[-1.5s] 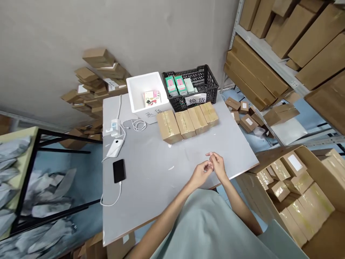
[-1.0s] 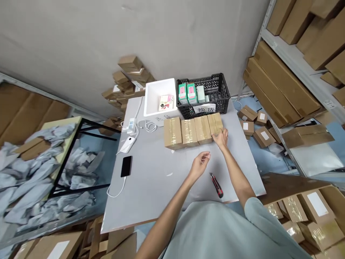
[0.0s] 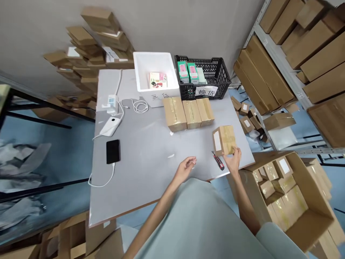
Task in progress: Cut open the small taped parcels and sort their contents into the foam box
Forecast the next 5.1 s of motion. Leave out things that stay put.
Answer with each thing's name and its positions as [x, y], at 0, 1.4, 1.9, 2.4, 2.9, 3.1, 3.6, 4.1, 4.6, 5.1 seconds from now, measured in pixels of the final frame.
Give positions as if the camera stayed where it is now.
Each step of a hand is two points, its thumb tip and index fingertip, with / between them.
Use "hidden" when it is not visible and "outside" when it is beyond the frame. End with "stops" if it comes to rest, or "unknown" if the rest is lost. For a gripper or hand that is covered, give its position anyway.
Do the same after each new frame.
small taped parcel with white label: [224, 140] [181, 174] [181, 169] [181, 168] [180, 173] [185, 170] [186, 164] [185, 165] stops
left hand: [196, 162]/[196, 159] [172, 180]/[170, 174] [175, 181]/[171, 175] [177, 183]/[172, 176] [173, 186]/[169, 180] [175, 178]/[173, 173] [172, 175]/[170, 169] [175, 176]/[173, 170] stops
right hand: [223, 153]/[231, 147] [195, 168]/[196, 166] [197, 169]/[198, 165] [195, 173]/[198, 167] [197, 171]/[198, 169] [200, 162]/[201, 160] [204, 157]/[202, 156] [200, 164]/[199, 158] [198, 166]/[199, 162] [198, 167]/[198, 165]

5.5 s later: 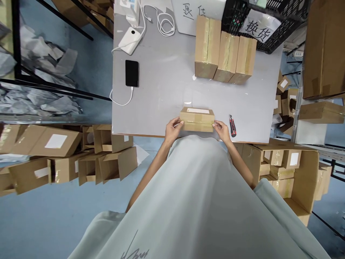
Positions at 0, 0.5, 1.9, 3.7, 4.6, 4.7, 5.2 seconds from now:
small taped parcel with white label: [197, 119] [196, 122] [200, 119] [208, 122] [197, 123] [197, 119] [197, 123]
right hand: [212, 124]/[212, 122] [208, 123]/[210, 122] [210, 125]/[213, 125] [218, 122]/[221, 119] [208, 124]/[209, 121] [209, 124]/[211, 120] [221, 116]/[220, 113]

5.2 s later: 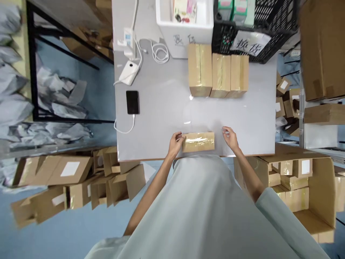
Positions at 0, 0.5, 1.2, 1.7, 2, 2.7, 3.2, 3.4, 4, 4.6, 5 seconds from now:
row of three taped cardboard parcels: [220, 74] [218, 74] [238, 76] [242, 72] stops
red and black utility knife: [234, 139] [234, 139] [234, 139] [234, 139] [231, 137] [213, 138] [187, 149] [185, 146] [173, 149] [176, 148] [186, 147]
left hand: [184, 136]/[182, 132] [191, 83]/[187, 79] [217, 84]/[212, 79] [193, 114]/[191, 109] [183, 134]/[180, 132] [192, 148]/[185, 134] [192, 146]/[184, 133] [190, 148]/[188, 136] stops
right hand: [223, 132]/[221, 129] [233, 85]/[242, 84] unknown

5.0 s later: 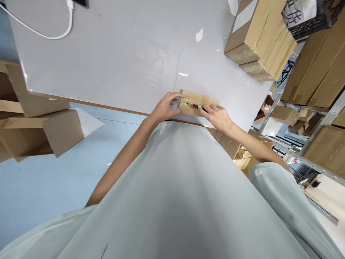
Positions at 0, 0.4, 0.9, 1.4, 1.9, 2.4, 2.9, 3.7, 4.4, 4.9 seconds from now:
small taped parcel with white label: [198, 104] [199, 105] [203, 107] [207, 106] [210, 106] [222, 107] [222, 107] [225, 109] stops
red and black utility knife: [196, 106] [213, 109] [233, 114] [239, 111] [237, 109] [239, 110] [239, 110] [229, 121] stops
right hand: [208, 113]/[198, 108] [221, 114]/[211, 111] [238, 118]/[229, 115] [228, 114]/[230, 115] [223, 110]/[225, 113] [230, 110]/[229, 107] [230, 111]/[230, 107] [223, 124]/[222, 116] [221, 125]/[219, 115] [221, 123]/[219, 113]

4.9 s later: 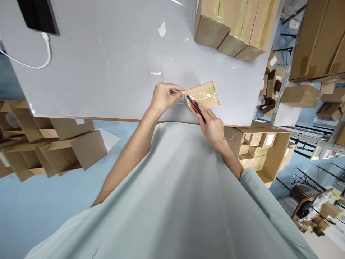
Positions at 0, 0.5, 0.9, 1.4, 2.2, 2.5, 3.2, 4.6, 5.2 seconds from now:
small taped parcel with white label: [202, 98] [202, 97] [201, 98] [202, 98] [202, 101] [201, 99] [204, 102] [195, 103] [183, 103]
red and black utility knife: [196, 108] [194, 106] [193, 106] [192, 107] [193, 111] [192, 110] [201, 122] [190, 122] [217, 111]
left hand: [186, 93]/[185, 92] [185, 93]/[185, 92] [186, 93]/[185, 92] [185, 94]/[184, 93] [185, 101]/[184, 99] [184, 99]/[184, 98] [185, 101]/[188, 101] [175, 96]/[179, 98] [165, 94]/[168, 93]
right hand: [199, 115]/[197, 105] [198, 116]/[195, 105] [198, 116]/[195, 105] [199, 121]/[192, 107] [203, 124]/[196, 112] [202, 124]/[194, 111] [211, 135]/[204, 124] [201, 134]/[194, 123] [216, 116]/[217, 111]

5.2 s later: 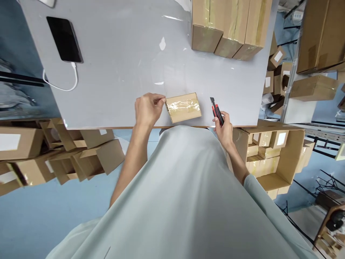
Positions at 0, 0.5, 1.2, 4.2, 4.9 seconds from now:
small taped parcel with white label: [183, 107] [184, 106] [184, 106] [195, 105] [197, 104]
red and black utility knife: [217, 112] [209, 115] [202, 112] hidden [190, 105]
left hand: [165, 100]/[168, 99] [193, 104]/[193, 93] [195, 102]/[195, 93] [180, 111]/[177, 103] [181, 110]/[179, 102]
right hand: [215, 117]/[217, 112] [210, 120]/[208, 109] [201, 119]/[204, 107] unknown

